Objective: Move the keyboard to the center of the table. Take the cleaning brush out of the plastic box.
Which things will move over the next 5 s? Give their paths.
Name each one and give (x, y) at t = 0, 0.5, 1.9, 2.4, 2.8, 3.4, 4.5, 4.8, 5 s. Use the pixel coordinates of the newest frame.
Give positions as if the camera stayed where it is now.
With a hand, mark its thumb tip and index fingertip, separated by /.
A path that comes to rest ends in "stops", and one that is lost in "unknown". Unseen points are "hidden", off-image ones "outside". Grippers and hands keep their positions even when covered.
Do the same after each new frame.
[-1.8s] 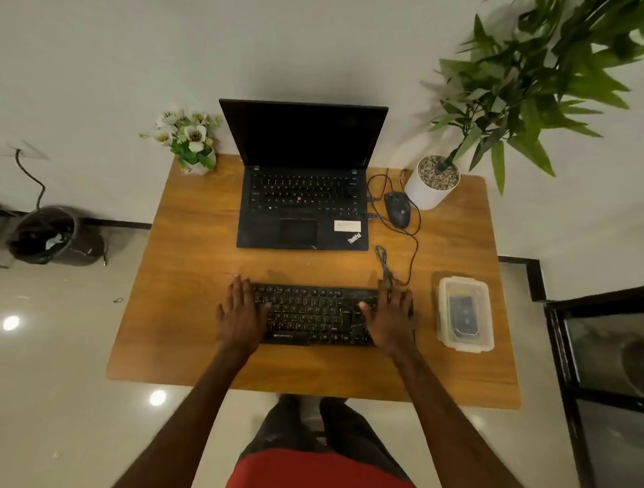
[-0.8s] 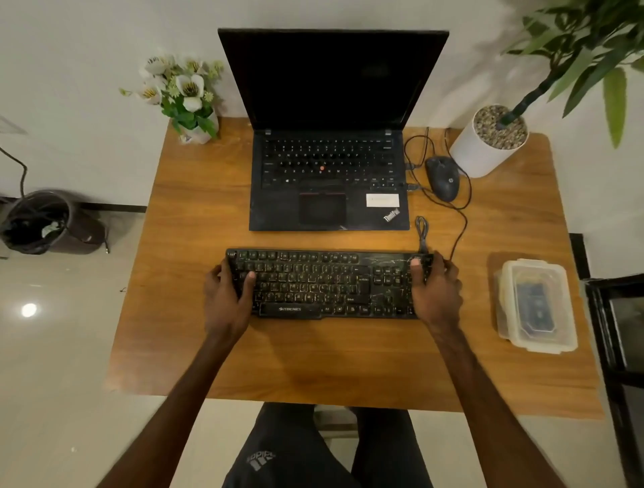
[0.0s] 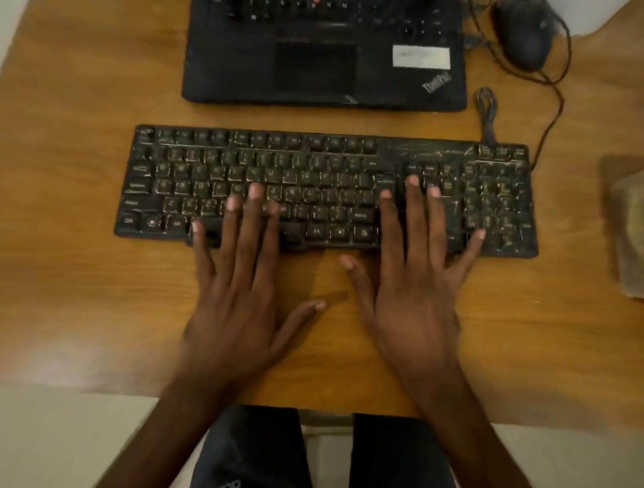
black external keyboard: (328, 190) (328, 190) (334, 222) (346, 243) (317, 241) stops
left hand: (321, 290)/(264, 202) (323, 301)/(258, 209) (194, 278)/(112, 241) (211, 321)/(118, 269) (449, 353)/(398, 263) (616, 345)/(619, 256) outside outside outside
right hand: (348, 250)/(392, 189) (363, 248)/(412, 195) (465, 258)/(519, 227) (487, 300)/(542, 267) (501, 308)/(551, 264) outside outside outside outside

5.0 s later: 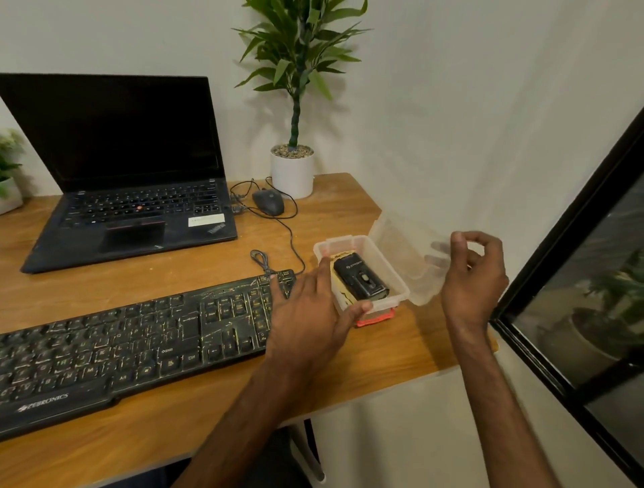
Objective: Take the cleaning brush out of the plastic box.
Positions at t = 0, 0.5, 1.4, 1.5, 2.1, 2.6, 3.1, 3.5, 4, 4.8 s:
clear plastic box lid: (413, 256) (403, 268) (409, 268) stops
black retractable cleaning brush: (359, 277) (365, 277) (347, 242) (329, 245) (237, 285) (223, 285) (222, 297) (224, 333) (219, 335) (216, 341)
left hand: (367, 295)/(327, 248) (380, 290)/(352, 241) (366, 273)/(334, 189) (351, 279)/(318, 192) (237, 327)/(215, 260) (221, 316)/(211, 283) (213, 319)/(206, 284) (197, 336)/(202, 308) (197, 338)/(203, 303) (203, 352)/(207, 312)
right hand: (462, 231)/(463, 234) (438, 276)/(443, 274) (399, 233)/(393, 232) (360, 229)/(350, 236) (238, 284)/(239, 279) (233, 288)/(229, 281) (232, 301)/(262, 253) (219, 328)/(221, 311) (222, 323)/(209, 307) (209, 333)/(210, 316)

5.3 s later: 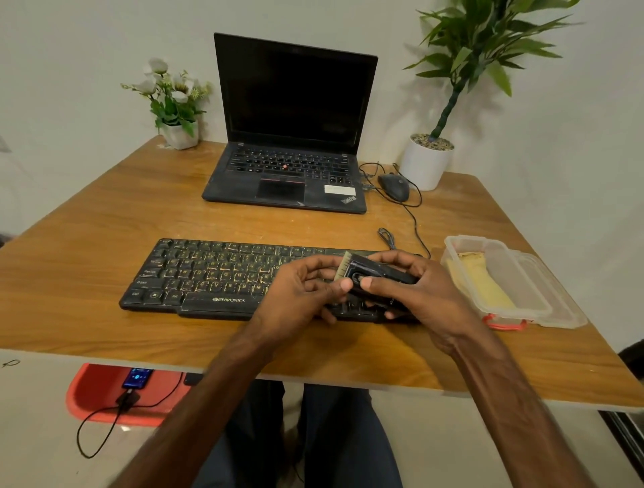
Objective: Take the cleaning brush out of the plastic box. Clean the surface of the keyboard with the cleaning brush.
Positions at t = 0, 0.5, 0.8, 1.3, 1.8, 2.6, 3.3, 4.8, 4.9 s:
black retractable cleaning brush: (378, 281) (376, 284) (377, 286) (431, 257) (421, 249) (410, 263) (410, 237) (449, 269) (447, 238)
left hand: (346, 287)/(348, 263) (348, 293)/(349, 269) (350, 292)/(348, 268) (315, 275)/(308, 241) (317, 289)/(310, 253) (342, 293)/(314, 242) (347, 309)/(312, 254) (350, 315)/(326, 261) (351, 316)/(326, 262)
right hand: (363, 283)/(366, 261) (362, 283)/(368, 266) (363, 286)/(363, 272) (416, 273)/(427, 242) (414, 267)/(421, 223) (406, 286)/(393, 251) (410, 255)/(400, 223) (450, 298)/(437, 255) (441, 265)/(439, 224)

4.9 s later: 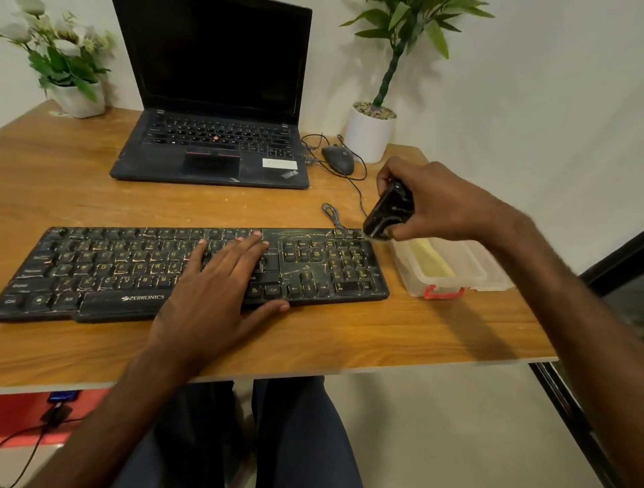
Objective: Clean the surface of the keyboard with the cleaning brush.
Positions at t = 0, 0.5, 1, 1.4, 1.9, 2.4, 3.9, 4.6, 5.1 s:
black retractable cleaning brush: (388, 210) (396, 244) (377, 250) (364, 211) (335, 203) (333, 220) (376, 242) (352, 208) (349, 209)
left hand: (290, 301)/(263, 244) (289, 301)/(260, 242) (289, 300)/(260, 242) (276, 279)/(247, 232) (258, 261)/(231, 223) (258, 262)/(232, 222) (274, 271)/(246, 236) (272, 272)/(243, 242) (273, 272)/(243, 241)
right hand: (384, 239)/(379, 195) (397, 272)/(381, 231) (379, 269)/(363, 230) (361, 236)/(354, 199) (335, 222)/(326, 183) (330, 250)/(320, 205) (375, 269)/(361, 226) (354, 230)/(343, 194) (351, 232)/(337, 195)

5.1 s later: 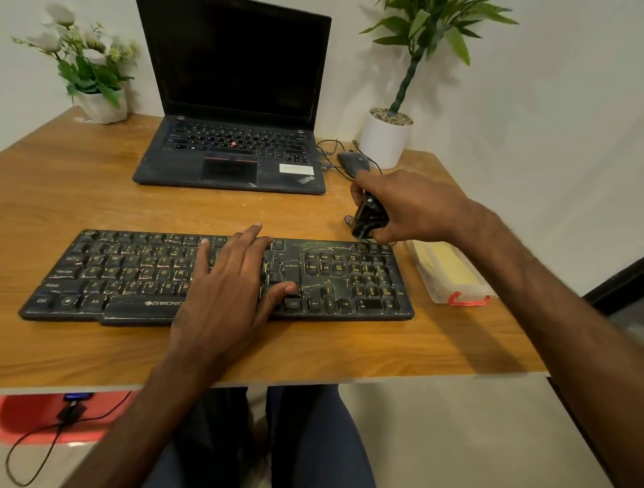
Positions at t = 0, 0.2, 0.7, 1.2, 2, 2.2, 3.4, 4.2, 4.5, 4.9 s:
black retractable cleaning brush: (369, 215) (369, 241) (377, 282) (340, 272) (326, 260) (319, 238) (343, 221) (323, 253) (354, 232) (358, 215)
left hand: (293, 279)/(262, 246) (293, 278)/(262, 246) (294, 276)/(263, 243) (289, 274)/(262, 240) (288, 272)/(260, 239) (289, 273)/(261, 238) (288, 272)/(261, 238) (277, 273)/(263, 246) stops
right hand: (371, 239)/(357, 202) (372, 261)/(355, 224) (381, 308)/(361, 264) (343, 294)/(321, 250) (329, 281)/(305, 241) (319, 262)/(299, 220) (341, 244)/(332, 205) (320, 278)/(310, 229) (351, 257)/(342, 212) (354, 236)/(348, 193)

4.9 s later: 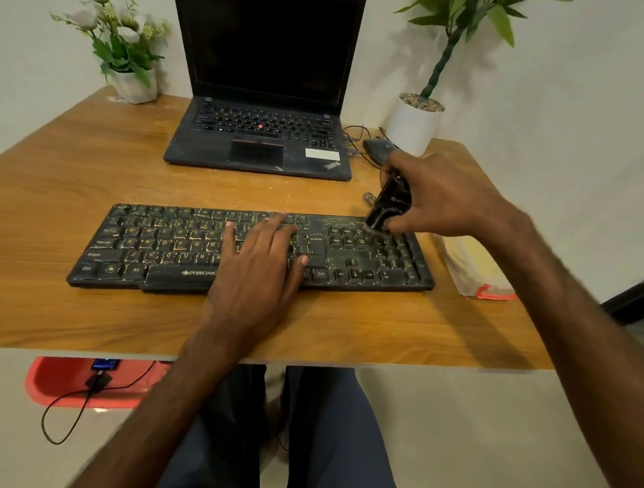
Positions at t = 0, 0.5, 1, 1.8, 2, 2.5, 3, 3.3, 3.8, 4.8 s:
black retractable cleaning brush: (389, 201) (361, 188) (335, 188) (382, 181) (360, 195) (383, 185) (405, 183) (419, 180) (422, 192) (417, 221)
left hand: (305, 255)/(292, 230) (310, 257)/(293, 232) (309, 254)/(292, 229) (309, 256)/(292, 230) (309, 254)/(293, 229) (308, 255)/(292, 229) (308, 255)/(292, 229) (308, 256)/(291, 228) (313, 257)/(291, 230) (317, 264)/(291, 232)
right hand: (384, 223)/(380, 178) (353, 208)/(357, 168) (338, 207)/(321, 164) (381, 195)/(373, 152) (359, 216)/(348, 176) (382, 201)/(372, 158) (390, 205)/(396, 162) (408, 207)/(417, 165) (409, 212)/(423, 171) (403, 237)/(415, 198)

